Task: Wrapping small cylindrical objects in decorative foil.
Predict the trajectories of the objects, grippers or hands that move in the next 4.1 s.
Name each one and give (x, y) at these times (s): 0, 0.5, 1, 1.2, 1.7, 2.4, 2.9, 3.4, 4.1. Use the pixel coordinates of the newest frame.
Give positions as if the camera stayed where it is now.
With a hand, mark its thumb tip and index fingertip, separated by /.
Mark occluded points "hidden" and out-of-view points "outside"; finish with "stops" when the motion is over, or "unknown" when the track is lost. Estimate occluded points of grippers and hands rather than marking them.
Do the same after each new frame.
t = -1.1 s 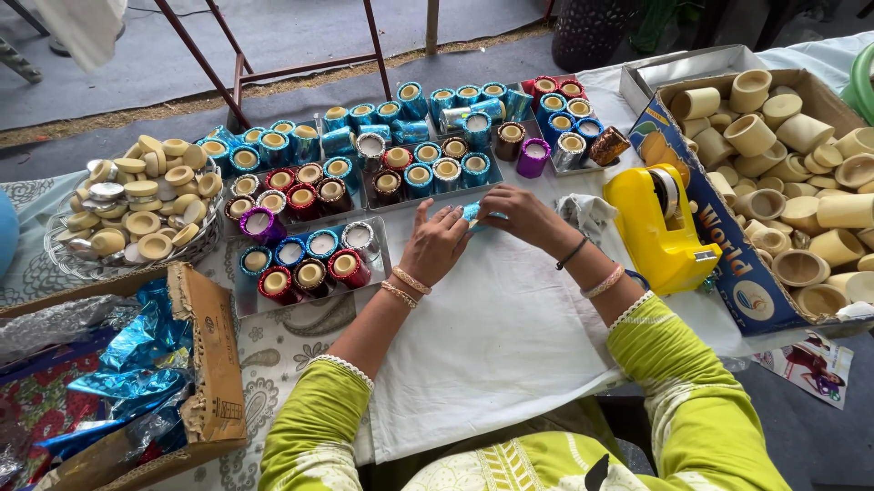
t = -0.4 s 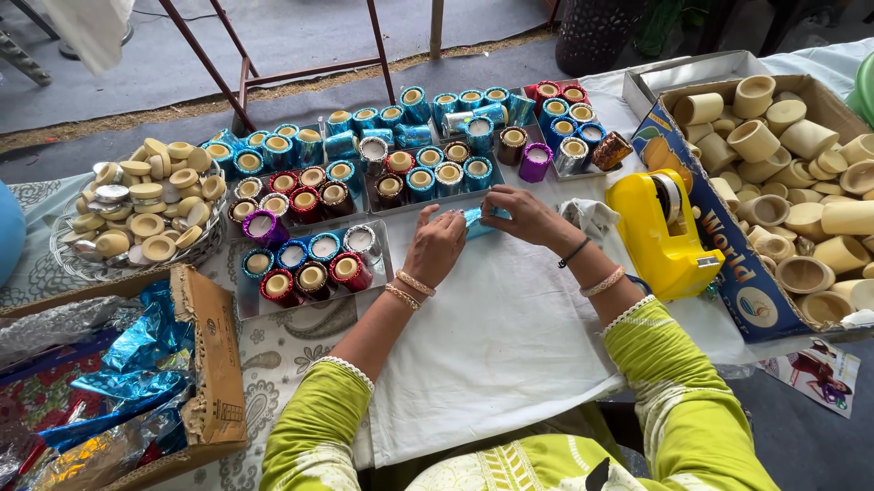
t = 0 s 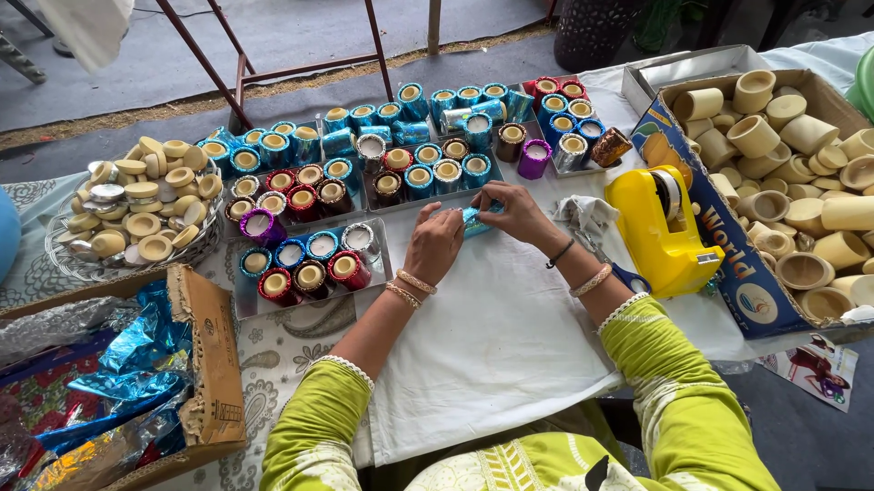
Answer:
right hand: (476, 217)/(488, 213) (483, 218)/(483, 209) (498, 205)/(490, 198) (490, 200)/(483, 192) (471, 217)/(473, 210) (471, 217)/(473, 211) (603, 193)/(605, 190) (695, 242)/(709, 244) (705, 263)/(723, 261)

